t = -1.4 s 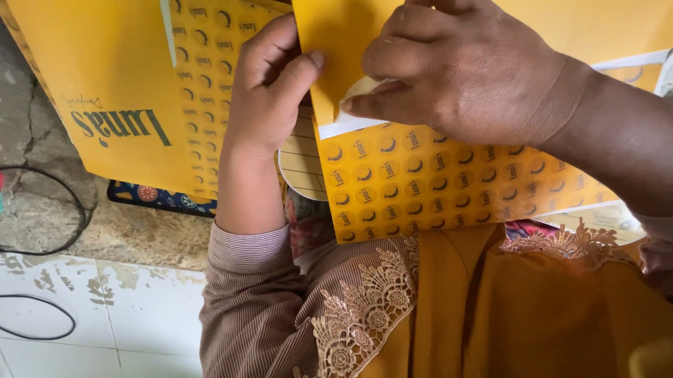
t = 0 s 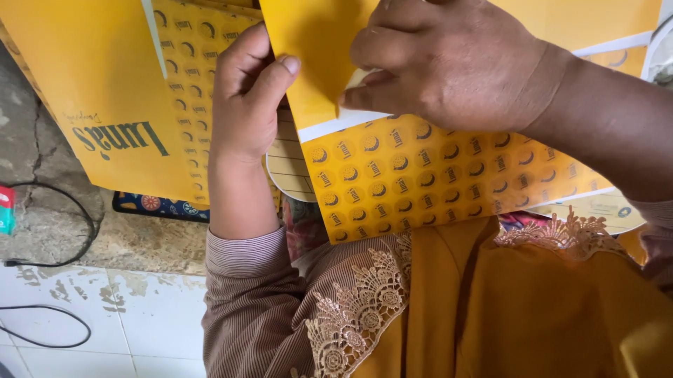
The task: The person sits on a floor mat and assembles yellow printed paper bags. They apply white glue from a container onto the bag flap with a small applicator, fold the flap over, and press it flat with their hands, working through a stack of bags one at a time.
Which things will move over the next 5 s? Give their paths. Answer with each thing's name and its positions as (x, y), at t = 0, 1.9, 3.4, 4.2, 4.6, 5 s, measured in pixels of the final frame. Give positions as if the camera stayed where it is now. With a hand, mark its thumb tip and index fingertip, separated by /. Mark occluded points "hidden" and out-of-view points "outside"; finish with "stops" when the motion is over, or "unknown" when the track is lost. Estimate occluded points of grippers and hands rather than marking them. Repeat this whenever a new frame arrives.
yellow printed paper bag: (463, 100) (449, 67) (513, 25) (517, 70) (501, 77) (511, 77)
crumpled white tissue wad: (360, 82) outside outside stops
left hand: (293, 64)/(302, 55) (270, 57)/(278, 39) outside (388, 38)/outside (374, 64)/outside (355, 61)/outside
right hand: (375, 81)/(350, 84) outside (452, 132)/(469, 85) (456, 128)/(466, 111) (459, 126)/(469, 111) (460, 117)/(472, 100)

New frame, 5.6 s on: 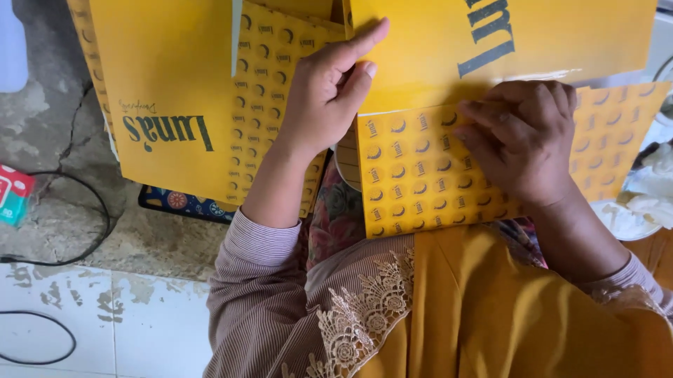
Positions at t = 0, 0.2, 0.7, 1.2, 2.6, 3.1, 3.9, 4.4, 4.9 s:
yellow printed paper bag: (503, 89) (500, 93) (500, 97) (497, 107) (505, 102) (498, 102) (501, 94) stops
left hand: (374, 69)/(383, 32) (376, 72)/(386, 54) (389, 138)/(383, 66) (385, 131)/(386, 61) (388, 125)/(385, 61) stops
right hand: (460, 123)/(466, 105) (458, 124)/(465, 104) (461, 124)/(469, 104) (460, 130)/(469, 109) (460, 134)/(459, 109) (479, 136)/(476, 111) (502, 150)/(504, 119) (503, 150)/(501, 121) (501, 152)/(498, 123)

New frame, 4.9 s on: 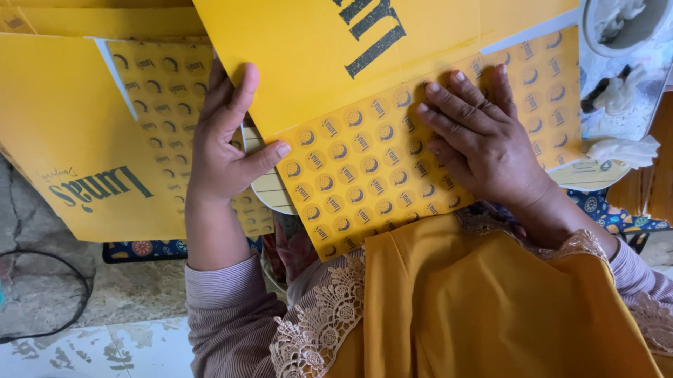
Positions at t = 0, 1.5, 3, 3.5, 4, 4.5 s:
yellow printed paper bag: (410, 79) (405, 73) (415, 86) (419, 80) (426, 86) (413, 76)
long white tissue: (623, 151) (620, 106) (620, 153) (620, 76) stops
small white tissue scrap: hidden hidden hidden hidden (582, 171) (479, 118)
left hand: (292, 140)/(258, 74) (291, 141)/(255, 76) (303, 141)/(260, 76) (305, 145)/(268, 80) (307, 146)/(270, 78) (306, 135)/(271, 73)
right hand: (432, 137)/(421, 107) (577, 104)/(605, 73) (627, 95)/(638, 75) (592, 163)/(607, 133) (546, 144)/(536, 136) (396, 154)/(389, 118)

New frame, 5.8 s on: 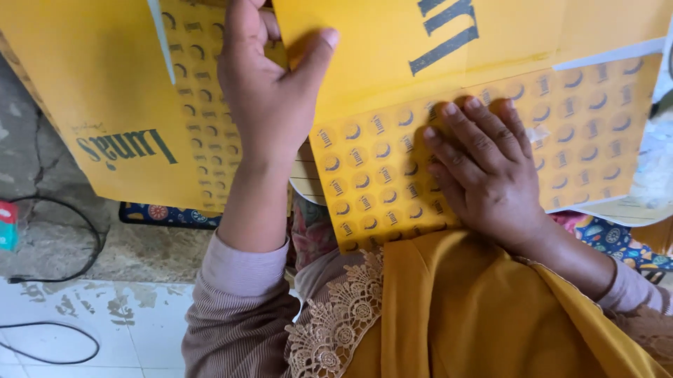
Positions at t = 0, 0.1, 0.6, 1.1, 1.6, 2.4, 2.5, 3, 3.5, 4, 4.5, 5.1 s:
yellow printed paper bag: (473, 86) (473, 83) (475, 84) (475, 86) (477, 80) (482, 78) (482, 77) (479, 76) (477, 74) (474, 71) (470, 73) (468, 75)
left hand: (329, 32)/outside (319, 22)/outside (315, 22)/(292, 1) (338, 75)/(310, 9) (325, 64)/(306, 12) (351, 122)/(331, 67) (351, 122)/(331, 67) (347, 123)/(326, 66) (345, 123)/(327, 66) (345, 121)/(328, 62) (340, 125)/(326, 66) (352, 101)/(334, 42)
right hand: (432, 160)/(428, 127) (429, 159)/(426, 126) (430, 159)/(425, 128) (430, 159)/(426, 129) (432, 157)/(428, 124) (432, 154)/(431, 120) (432, 153)/(429, 120) (428, 155)/(426, 120) (431, 154)/(430, 120) (434, 155)/(435, 118) (446, 155)/(453, 111) (447, 153)/(461, 104)

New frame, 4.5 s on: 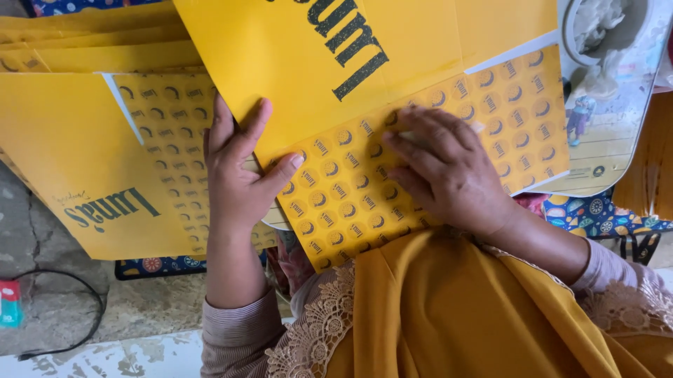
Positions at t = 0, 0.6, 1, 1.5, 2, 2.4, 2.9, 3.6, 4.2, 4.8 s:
yellow printed paper bag: (400, 92) (398, 95) (394, 96) (396, 97) (396, 97) (398, 97) (399, 98) (381, 104) stops
small white tissue scrap: (477, 128) (477, 128) (477, 128) (477, 128) (477, 128) (428, 135) (394, 100) (565, 143) (466, 75) (461, 67)
left hand: (295, 154)/(268, 105) (301, 131)/(268, 84) (397, 152)/(381, 75) (395, 149)/(380, 71) (396, 150)/(381, 72) (410, 153)/(383, 71) (417, 159)/(383, 70) (413, 162)/(373, 77) (409, 162)/(373, 79) (406, 161)/(376, 79)
right hand: (393, 169)/(390, 129) (395, 167)/(397, 121) (394, 163)/(392, 123) (391, 165)/(391, 124) (397, 168)/(395, 124) (440, 147)/(430, 130) (413, 130)/(398, 96) (576, 159)/(574, 140) (487, 93)/(479, 86) (467, 84)/(462, 73)

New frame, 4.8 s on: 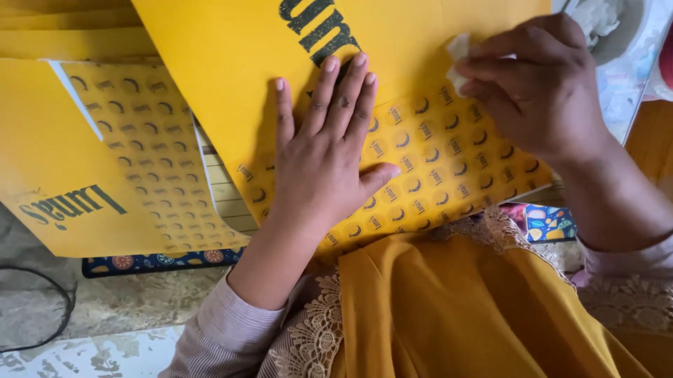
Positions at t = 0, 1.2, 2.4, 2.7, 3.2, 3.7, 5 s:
yellow printed paper bag: (373, 100) (376, 108) (378, 121) (380, 117) (392, 114) (381, 122) (383, 121)
small white tissue scrap: (459, 63) (370, 128) (365, 139) (421, 84) (387, 114) (389, 115) (396, 111)
left hand: (400, 165)/(370, 75) (376, 172)/(363, 69) (370, 168)/(376, 58) (394, 184)/(376, 52) (317, 148)/(259, 81) (268, 171)/(209, 133) (270, 167)/(224, 127)
right hand: (467, 82)/(461, 70) (392, 177)/(374, 144) (384, 175)/(368, 143) (449, 140)/(425, 101) (414, 152)/(395, 121) (415, 154)/(396, 123) (422, 152)/(400, 124)

